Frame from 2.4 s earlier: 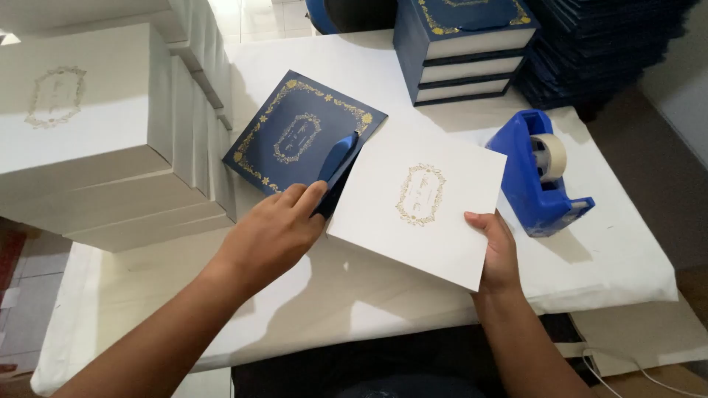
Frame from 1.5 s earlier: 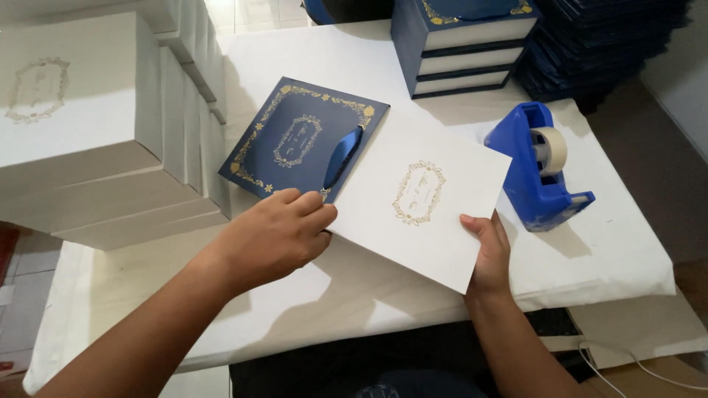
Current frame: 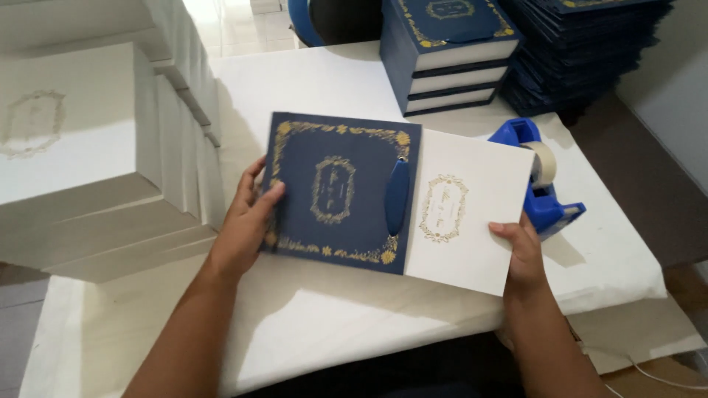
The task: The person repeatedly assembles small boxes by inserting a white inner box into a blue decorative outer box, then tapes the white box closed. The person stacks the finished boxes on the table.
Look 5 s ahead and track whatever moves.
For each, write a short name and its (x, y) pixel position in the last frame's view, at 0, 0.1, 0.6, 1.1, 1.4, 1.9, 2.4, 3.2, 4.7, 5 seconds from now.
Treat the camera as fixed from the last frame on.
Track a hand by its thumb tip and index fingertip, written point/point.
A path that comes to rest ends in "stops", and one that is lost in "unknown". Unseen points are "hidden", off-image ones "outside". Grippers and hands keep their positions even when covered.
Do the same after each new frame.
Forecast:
blue gift bag with gold trim: (334, 190) (333, 196) (354, 204) (354, 206) (352, 209) (355, 209) (349, 201) (332, 254) (365, 81) outside
white box with gold emblem: (448, 209) (448, 210) (456, 207) (448, 204) (439, 205) (439, 202) hidden hidden (384, 156) (477, 12)
left hand: (290, 182)/(273, 153) (286, 185)/(273, 163) (307, 196)/(290, 165) (303, 207)/(300, 174) (302, 202)/(301, 172) (300, 195)/(300, 173) (298, 196)/(307, 190) (286, 212)/(308, 220) (301, 130)/(302, 132) outside
right hand: (493, 227)/(498, 191) (492, 225)/(497, 187) (449, 219)/(456, 176) (456, 191)/(453, 158) (454, 193)/(449, 178) (460, 184)/(426, 178) (448, 167)/(422, 143) (490, 153)/(388, 178) (402, 162)/(394, 164) (357, 182)/(370, 177)

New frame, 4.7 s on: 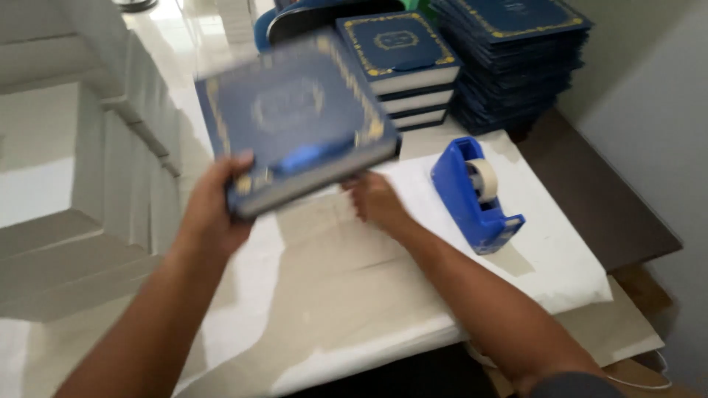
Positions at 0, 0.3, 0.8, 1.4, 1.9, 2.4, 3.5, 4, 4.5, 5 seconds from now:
blue gift bag with gold trim: (292, 113) (361, 10) (412, 6) (404, 18) (412, 14) (416, 16) (397, 43) stops
white box with gold emblem: (319, 180) (374, 56) (419, 47) (413, 61) (421, 57) (423, 58) (422, 67) stops
white box with gold emblem: (28, 160) (28, 160) (28, 160) (28, 160) (28, 160) (28, 160) (28, 160) outside outside outside
left hand: (247, 158)/(250, 160) (319, 34)/(318, 36) (376, 17)/(356, 18) (356, 27)/(353, 27) (399, 68)/(381, 36) (403, 76)/(384, 37) (257, 271)/(256, 252) outside outside (61, 240)/(87, 215)
right hand: (357, 182)/(349, 185) (312, 205)/(325, 199) (315, 207)/(327, 196) (315, 207)/(326, 195) (321, 204)/(321, 190) (320, 205)/(327, 195) (15, 286)/outside outside/(45, 141) outside (169, 217)/(201, 30)

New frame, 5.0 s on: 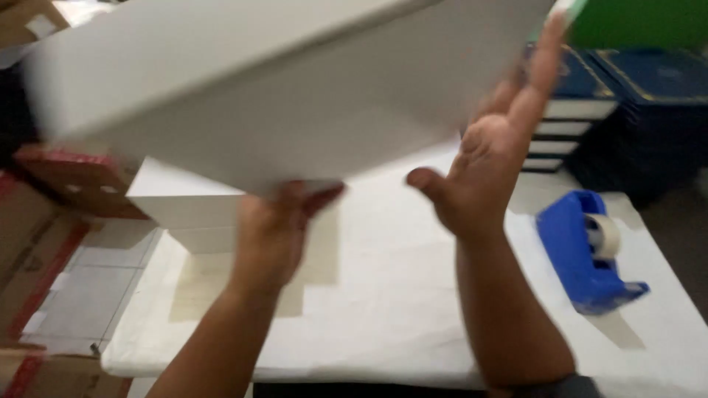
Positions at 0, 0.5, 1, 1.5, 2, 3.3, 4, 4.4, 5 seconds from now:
white box with gold emblem: (293, 83) (441, 178) (420, 204) (409, 198) (405, 200) (398, 194) (398, 194) (403, 196) (435, 201)
piece of clear tape: hidden hidden hidden hidden (629, 271) (638, 302) (635, 307) (629, 318) (497, 259)
left hand: (294, 182)/(301, 171) (405, 197)/(386, 168) (398, 230)/(376, 191) (396, 227)/(370, 181) (397, 228)/(375, 186) (393, 227)/(376, 191) (392, 226)/(377, 189) (392, 221)/(345, 178) (414, 186)/(402, 188)
right hand: (417, 178)/(479, 51) (445, 208)/(485, 172) (543, 215)/(502, 175) (689, 246)/(673, 247) (632, 275)/(633, 283) (658, 305)/(678, 293) (639, 306)/(662, 297) (645, 323)/(644, 313) (505, 259)/(501, 259)

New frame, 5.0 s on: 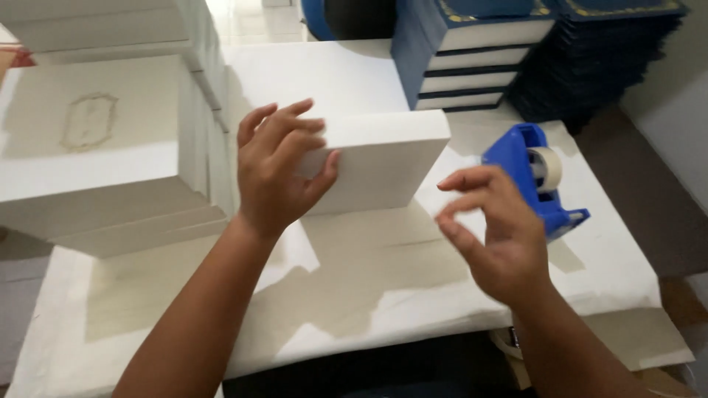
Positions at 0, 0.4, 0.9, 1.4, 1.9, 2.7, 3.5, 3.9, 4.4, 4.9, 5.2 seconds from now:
white box with gold emblem: (363, 160) (360, 167) (357, 174) (360, 174) (358, 171) (361, 175) (364, 172) (364, 168) (359, 171) (356, 170) (356, 163)
piece of clear tape: (436, 218) (376, 145) (354, 143) (359, 139) (361, 141) (359, 143) (357, 137) (356, 135) (350, 145) (348, 142) hidden
left hand: (337, 145)/(323, 149) (345, 130)/(350, 125) (351, 151)/(350, 156) (355, 154)/(350, 139) (348, 145)/(354, 138) (364, 159)/(354, 144) (359, 153)/(338, 119) (357, 154)/(334, 118) (345, 156)/(330, 112) stops
right hand: (443, 218)/(440, 218) (398, 141)/(385, 134) (372, 153)/(365, 142) (368, 139)/(372, 142) (369, 148)/(374, 145) (364, 150)/(371, 148) (362, 139)/(369, 141) (359, 123)/(374, 101) (351, 143)/(355, 139) (351, 142)/(354, 139) (356, 168)/(376, 118)

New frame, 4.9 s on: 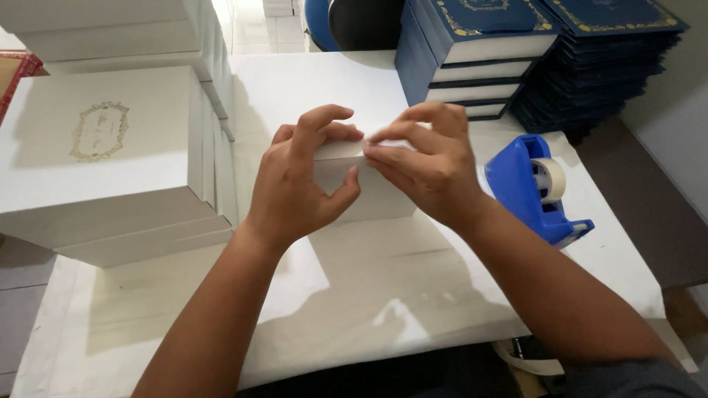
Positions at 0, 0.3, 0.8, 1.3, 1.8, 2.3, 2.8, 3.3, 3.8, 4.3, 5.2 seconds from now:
white box with gold emblem: (367, 179) (367, 172) (373, 186) (383, 243) (381, 234) stops
blue gift bag with gold trim: (603, 10) (603, 10) (603, 10) (603, 10) (603, 10) (604, 6) outside outside (318, 75) (330, 97) (373, 126)
left hand: (354, 170)/(345, 119) (356, 169)/(346, 120) (367, 245)/(324, 156) (348, 319)/(374, 292) (372, 271)/(375, 221) (353, 200)/(354, 186) (353, 201)/(354, 185) (357, 173)/(341, 129) (303, 103)/(291, 100) (292, 107)/(233, 81) (322, 125)/(285, 87)
right hand: (366, 152)/(369, 150) (370, 178)/(391, 129) (487, 217)/(431, 219) (438, 266)/(437, 224) (470, 207)/(486, 167) (559, 54)/outside (665, 14)/(661, 25) (656, 5)/(636, 29) (361, 171)/(364, 154) (399, 123)/(413, 91) (403, 115)/(401, 117)

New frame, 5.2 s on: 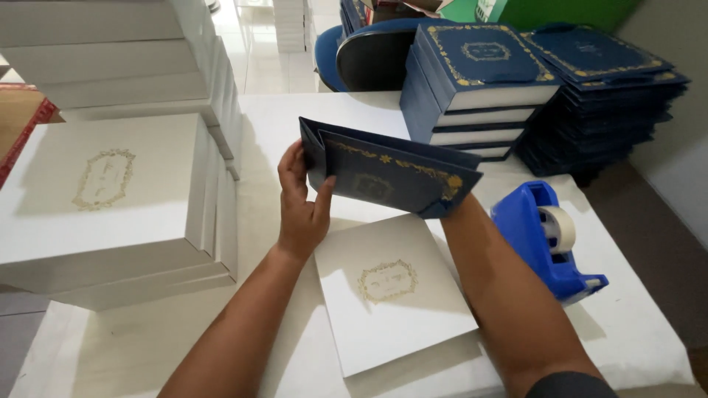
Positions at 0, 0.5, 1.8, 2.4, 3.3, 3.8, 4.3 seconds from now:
blue gift bag with gold trim: (382, 177) (380, 171) (373, 160) (364, 158) (321, 125) (345, 166) (305, 134)
left hand: (330, 177)/(295, 140) (313, 164)/(308, 140) (278, 150)/(307, 128) (279, 144)/(312, 140) (278, 157)/(298, 157) (277, 154)/(307, 166) (254, 159)/(281, 161)
right hand: (412, 168)/(410, 170) (418, 195)/(412, 195) (420, 194)/(403, 193) (421, 130)/(389, 130) (471, 144)/(419, 129) (438, 117)/(389, 115) (456, 122)/(400, 136)

